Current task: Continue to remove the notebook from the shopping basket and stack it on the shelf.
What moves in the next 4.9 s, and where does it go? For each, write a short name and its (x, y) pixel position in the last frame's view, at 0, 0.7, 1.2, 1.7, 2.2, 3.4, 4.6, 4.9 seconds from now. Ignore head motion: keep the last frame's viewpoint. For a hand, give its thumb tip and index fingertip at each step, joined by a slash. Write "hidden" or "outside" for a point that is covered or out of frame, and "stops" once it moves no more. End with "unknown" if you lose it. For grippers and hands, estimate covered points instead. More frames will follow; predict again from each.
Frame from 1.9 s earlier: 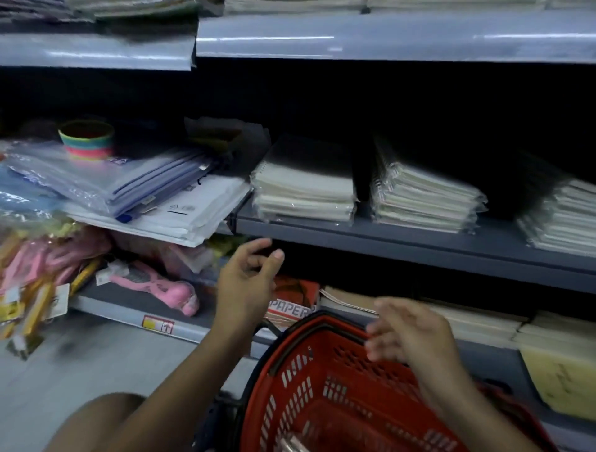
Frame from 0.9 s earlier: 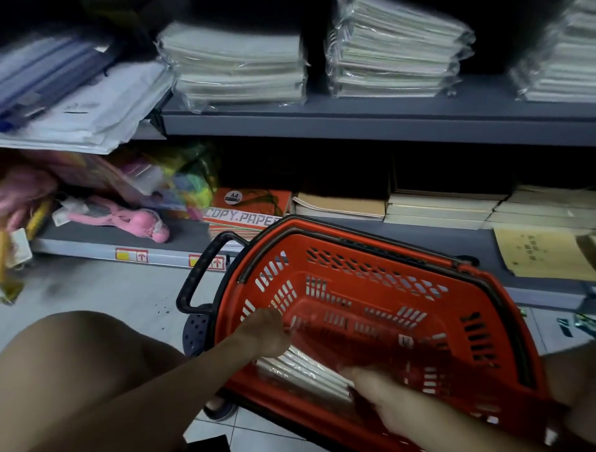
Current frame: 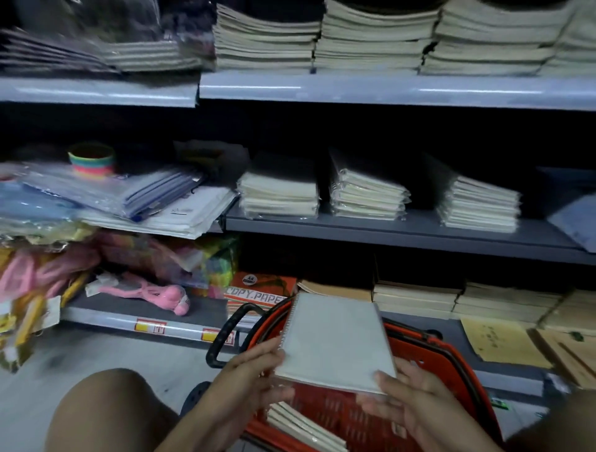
white spiral notebook in plastic wrap: (335, 342) (300, 262) (286, 209) (274, 190) (278, 172) stops
white spiral notebook in plastic wrap: (317, 418) hidden hidden hidden hidden (321, 405) (321, 307) (299, 245)
left hand: (288, 358)/(289, 342) (244, 315)/(250, 284) (233, 237)/(235, 221) (233, 218)/(222, 202) (243, 180)/(232, 172) (295, 385)/(288, 383) (275, 345)/(276, 304) (237, 291)/(244, 264)
right hand: (371, 381)/(364, 362) (346, 307)/(348, 272) (324, 237)/(329, 216) (308, 225)/(317, 213) (305, 190)/(310, 186) (335, 405)/(345, 420) (373, 335)/(364, 309) (350, 295)/(349, 261)

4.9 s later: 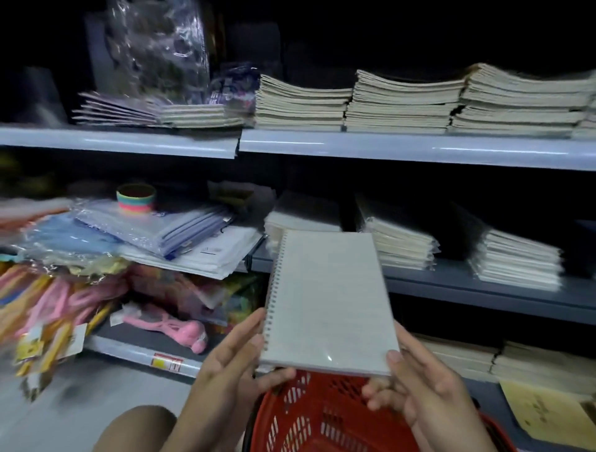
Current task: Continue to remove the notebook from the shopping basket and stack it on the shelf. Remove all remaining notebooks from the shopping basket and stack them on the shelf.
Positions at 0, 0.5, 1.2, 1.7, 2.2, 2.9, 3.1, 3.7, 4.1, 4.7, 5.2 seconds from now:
white spiral notebook in plastic wrap: (329, 300) (311, 275) (299, 226) (304, 209) (305, 210) (305, 210) (305, 210) (305, 210) (305, 210) (305, 210) hidden
white spiral notebook in plastic wrap: outside outside outside outside outside outside outside (354, 414) (334, 336) (309, 268) (300, 221)
left hand: (265, 343)/(272, 313) (268, 326)/(259, 295) (263, 246)/(252, 235) (279, 210)/(269, 205) (307, 338)/(310, 335) outside outside (316, 436)/(318, 435) (292, 383)/(286, 345) (257, 297)/(258, 279) (259, 235)/(253, 223)
right hand: (381, 358)/(380, 319) (362, 320)/(363, 291) (326, 263)/(336, 253) (332, 229)/(338, 224) (371, 349)/(364, 355) outside outside (399, 436)/(398, 433) (394, 378)/(385, 348) (353, 314)/(355, 288) (326, 248)/(342, 235)

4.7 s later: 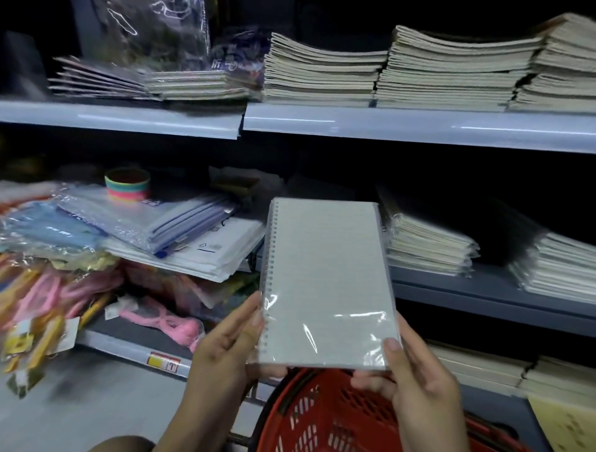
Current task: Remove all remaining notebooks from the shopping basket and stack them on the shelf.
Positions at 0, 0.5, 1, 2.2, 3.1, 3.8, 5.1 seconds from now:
white spiral notebook in plastic wrap: (328, 280) (315, 219) (323, 203) (322, 202) (322, 202) (322, 202) hidden
white spiral notebook in plastic wrap: hidden hidden hidden outside outside (364, 309) (327, 215)
left hand: (264, 318)/(264, 293) (267, 237)/(259, 221) (282, 207)/(277, 202) outside outside (288, 357)/(287, 306) (290, 228)/(280, 215)
right hand: (384, 343)/(387, 310) (349, 255)/(366, 239) (356, 231)/(368, 223) outside outside (447, 390)/(437, 342) (366, 247)/(378, 233)

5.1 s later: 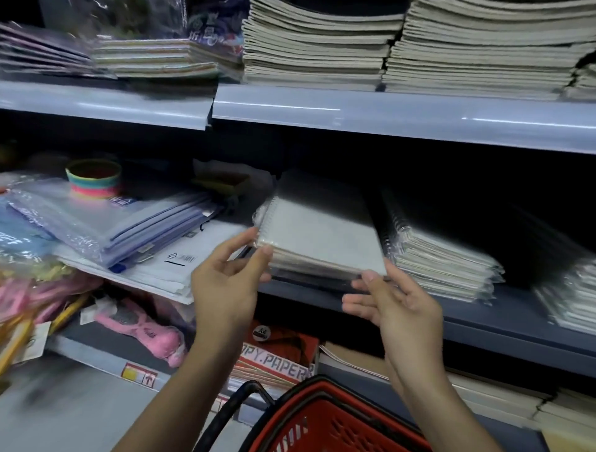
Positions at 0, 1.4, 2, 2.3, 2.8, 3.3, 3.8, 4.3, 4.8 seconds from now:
white spiral notebook in plastic wrap: (319, 226) hidden hidden (322, 204) (322, 204) (322, 204) hidden hidden hidden
white spiral notebook in plastic wrap: hidden outside outside outside outside (322, 353) (316, 232) (322, 225) (324, 199)
left hand: (269, 246)/(257, 228) outside outside outside outside outside/(228, 369) (249, 236)/(248, 223) (271, 245)/(259, 225) (282, 204)/(268, 191)
right hand: (366, 273)/(382, 253) outside outside outside outside outside/(422, 417) (370, 272)/(379, 259) (373, 275)/(384, 263) (367, 230)/(378, 223)

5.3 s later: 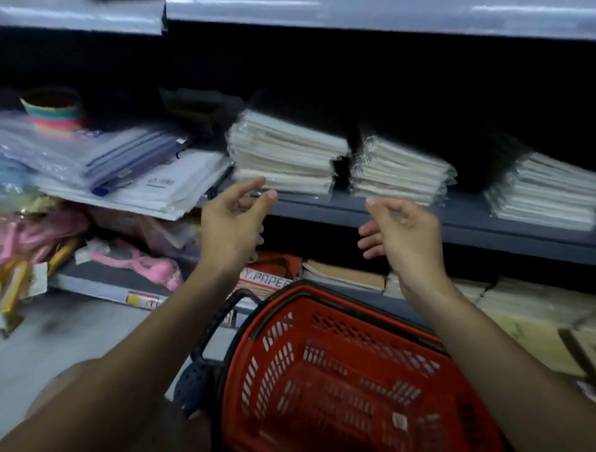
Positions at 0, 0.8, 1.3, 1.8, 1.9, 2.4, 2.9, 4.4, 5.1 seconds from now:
white spiral notebook in plastic wrap: hidden outside (330, 427) (330, 357) (331, 345) (307, 247) (290, 140) (294, 111) (294, 108)
left hand: (272, 191)/(267, 178) (292, 414)/(285, 419) (286, 416)/(284, 407) (271, 361)/(284, 336) (261, 366)/(274, 324) (221, 303)/(229, 250) (222, 146)/(226, 127) (259, 181)/(249, 154) (268, 140)/(227, 109)
right hand: (370, 198)/(367, 203) outside (362, 440)/(362, 428) (400, 398)/(394, 376) (404, 399)/(402, 366) (381, 313)/(393, 257) (336, 177)/(346, 153) (304, 170)/(313, 170) (314, 134)/(342, 131)

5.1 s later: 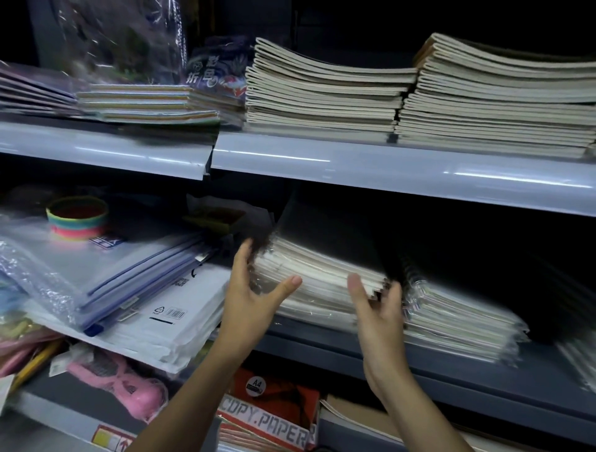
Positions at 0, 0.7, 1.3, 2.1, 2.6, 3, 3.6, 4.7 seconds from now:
left hand: (300, 277)/(256, 236) (313, 261)/(269, 218) (298, 287)/(277, 259) (294, 314)/(281, 275) (305, 264)/(254, 224) (299, 244)/(262, 219) (302, 253)/(278, 238) (296, 314)/(275, 279)
right hand: (355, 275)/(381, 264) (358, 263)/(352, 271) (345, 294)/(353, 296) (338, 304)/(348, 287) (373, 267)/(360, 271) (365, 270)/(354, 269) (358, 279)/(357, 294) (336, 316)/(353, 291)

